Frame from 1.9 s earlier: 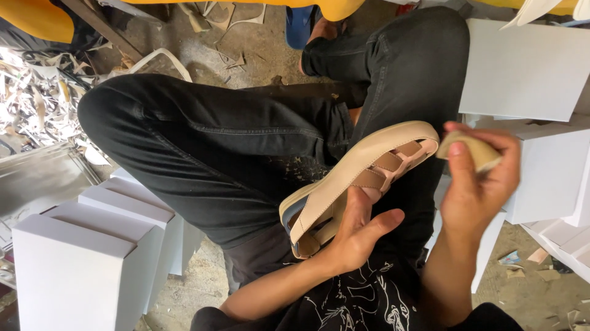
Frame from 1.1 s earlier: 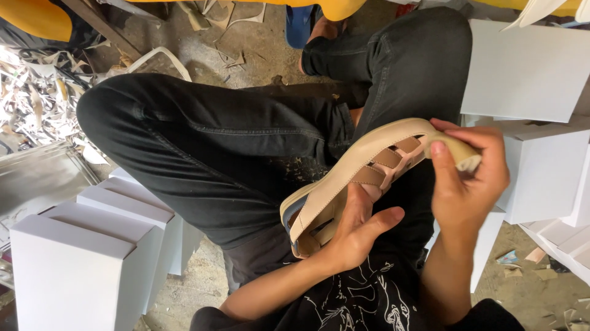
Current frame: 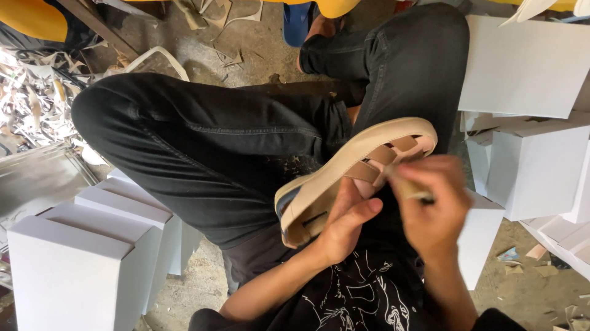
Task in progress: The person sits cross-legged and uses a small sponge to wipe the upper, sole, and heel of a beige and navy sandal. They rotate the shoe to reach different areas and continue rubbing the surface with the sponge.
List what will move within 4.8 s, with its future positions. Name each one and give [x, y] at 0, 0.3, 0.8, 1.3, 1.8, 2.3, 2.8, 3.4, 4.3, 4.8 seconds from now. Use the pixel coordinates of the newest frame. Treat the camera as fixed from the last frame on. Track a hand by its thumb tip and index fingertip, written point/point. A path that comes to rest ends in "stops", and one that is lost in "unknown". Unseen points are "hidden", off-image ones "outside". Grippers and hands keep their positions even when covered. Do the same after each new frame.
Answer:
beige and navy sandal: [350, 171] [352, 170] [352, 168] [354, 169] [352, 168] [349, 162] [325, 164] [325, 166] [324, 164] [325, 158]
small folded tan sponge: [408, 186] [395, 188] [416, 185] [454, 157] [423, 162] [445, 160] [420, 153] [358, 183] [361, 164] [385, 140]
left hand: [383, 197]/[376, 150] [375, 196]/[365, 181] [365, 193]/[350, 198] [371, 206]/[363, 197] [371, 196]/[384, 157] [349, 181]/[339, 191] [336, 192]/[331, 193] [342, 197]/[343, 167] [340, 190]/[339, 176] [332, 176]/[335, 172]
right hand: [391, 169]/[400, 168] [372, 171]/[379, 171] [392, 179]/[405, 170] [438, 136]/[454, 139] [422, 147]/[430, 152] [428, 157]/[443, 145] [408, 153]/[414, 140] [350, 176]/[347, 173] [354, 151]/[357, 149] [377, 124]/[380, 123]

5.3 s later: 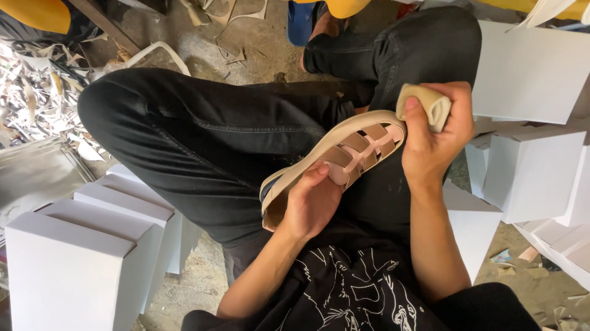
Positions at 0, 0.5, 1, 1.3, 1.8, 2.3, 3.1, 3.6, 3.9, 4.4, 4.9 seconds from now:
small folded tan sponge: [426, 105] [423, 107] [431, 104] [426, 108] [434, 110] [444, 130] [362, 189] [356, 194] [351, 193] [347, 191] [343, 191]
left hand: [323, 158]/[348, 146] [325, 163]/[343, 160] [330, 165]/[339, 171] [333, 170]/[342, 176] [325, 171]/[350, 146] [319, 165]/[348, 168] [319, 172]/[347, 140] [332, 179]/[353, 149] [320, 175]/[352, 157] [344, 196]/[351, 162] [319, 182]/[341, 151]
right hand: [412, 95]/[424, 93] [409, 98]/[422, 96] [418, 94]/[428, 94] [412, 99]/[424, 96] [423, 109]/[430, 102] [435, 133]/[437, 126] [347, 182]/[352, 172] [345, 179]/[345, 177] [345, 178]/[343, 178] [335, 179]/[335, 173] [336, 177]/[332, 174]

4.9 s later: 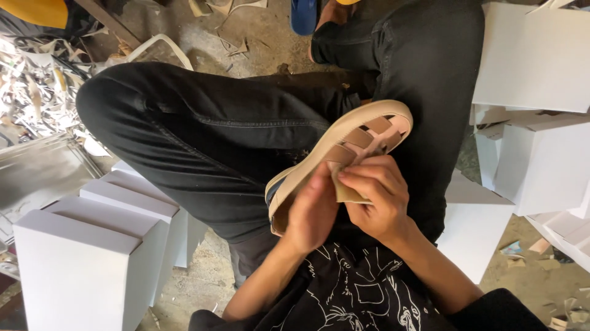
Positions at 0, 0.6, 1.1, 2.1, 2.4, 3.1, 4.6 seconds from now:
beige and navy sandal: [337, 154] [339, 151] [346, 148] [349, 149] [348, 148] [344, 150] [346, 143]
small folded tan sponge: [348, 188] [356, 187] [363, 184] [375, 186] [446, 148] [461, 136] [459, 136]
left hand: [323, 179]/[346, 146] [319, 177]/[354, 147] [337, 184]/[358, 135] [328, 182]/[355, 142] [337, 173]/[354, 144] [356, 249]/[347, 183] [325, 196]/[307, 143]
right hand: [340, 174]/[336, 171] [344, 169]/[344, 168] [360, 165]/[351, 166] [356, 166]/[358, 168] [437, 149]/[441, 137] [455, 139]/[453, 132] [453, 139]/[450, 135]

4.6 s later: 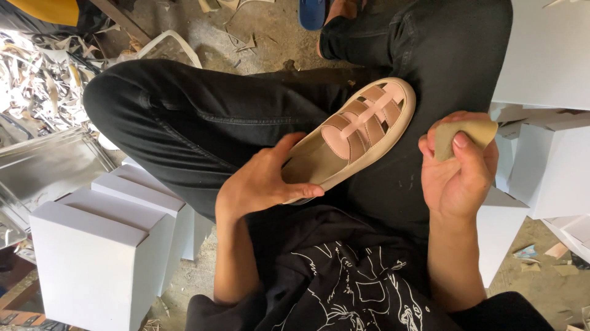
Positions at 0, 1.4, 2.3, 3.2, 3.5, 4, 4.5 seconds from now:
beige and navy sandal: [347, 141] [346, 173] [360, 177] [343, 173] stops
small folded tan sponge: [464, 135] [464, 139] [418, 130] [342, 249] [333, 253] [357, 214] [320, 276]
left hand: [324, 193]/[309, 139] [308, 148]/[386, 174] [351, 199]/[339, 142] [345, 188]/[332, 142] [334, 176]/[331, 141] [332, 173]/[333, 140] [328, 169]/[335, 139]
right hand: [457, 138]/[454, 134] [459, 142]/[459, 132] [400, 114]/[408, 112] [332, 242]/[330, 240] [324, 248]/[320, 243] [337, 205]/[341, 197] [318, 269]/[313, 272]

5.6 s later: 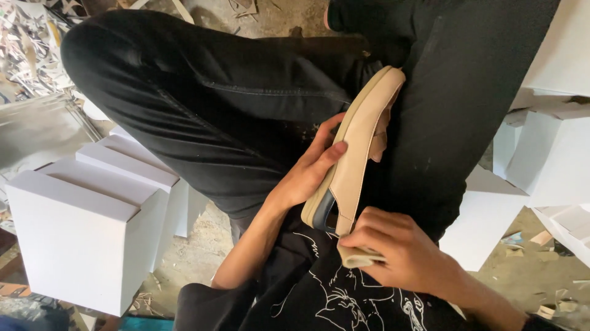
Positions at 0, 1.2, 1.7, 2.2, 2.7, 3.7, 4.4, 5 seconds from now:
beige and navy sandal: [356, 152] [356, 152] [356, 151] [356, 150] [355, 149] [361, 140] [366, 131] [361, 103]
small folded tan sponge: [358, 255] [338, 238] [347, 243] [398, 190] [327, 229] [404, 182] [421, 202] [427, 213]
left hand: [343, 143]/[349, 116] [345, 144]/[352, 114] [345, 143]/[351, 115] [343, 143]/[348, 115] [343, 142]/[350, 117] [346, 140]/[334, 104] [358, 147]/[348, 98] [334, 163]/[339, 82]
right hand: [339, 254]/[345, 250] [342, 225]/[333, 229] [346, 234]/[339, 237] [370, 192]/[380, 177] [332, 215]/[318, 215] [379, 181]/[386, 168] [405, 202]/[411, 188] [393, 206]/[405, 190]

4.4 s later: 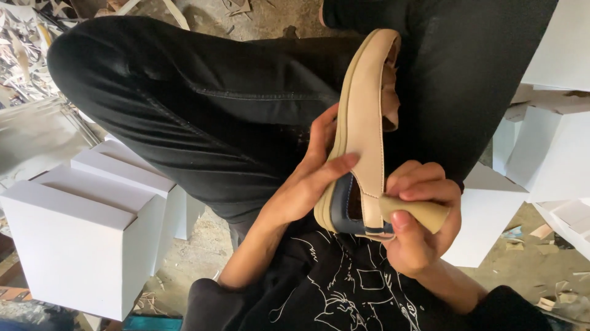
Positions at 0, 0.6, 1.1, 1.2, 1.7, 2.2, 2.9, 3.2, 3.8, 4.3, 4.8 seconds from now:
beige and navy sandal: [361, 138] [355, 113] [371, 117] [370, 116] [370, 123] [376, 122] [379, 118] [380, 112] [377, 117] stops
small folded tan sponge: [417, 212] [422, 226] [388, 199] [388, 200] [389, 211] [372, 198] [361, 211] [382, 181] [369, 220] [384, 199] [497, 231]
left hand: [353, 156]/[343, 103] [328, 176]/[333, 89] [345, 205]/[349, 113] [347, 200]/[349, 110] [341, 200]/[345, 111] [337, 181]/[354, 117] [331, 162]/[355, 114] [359, 204]/[360, 119] [341, 167]/[350, 108] [353, 172]/[353, 112] [347, 184]/[329, 113]
right hand: [401, 213]/[407, 198] [388, 218]/[400, 202] [363, 189]/[369, 180] [363, 190]/[368, 183] [362, 211]/[366, 198] [345, 191]/[348, 179] [335, 207]/[338, 196] [356, 176]/[361, 162] [350, 202]/[356, 198] [362, 182]/[370, 176] [488, 221]/[507, 210]

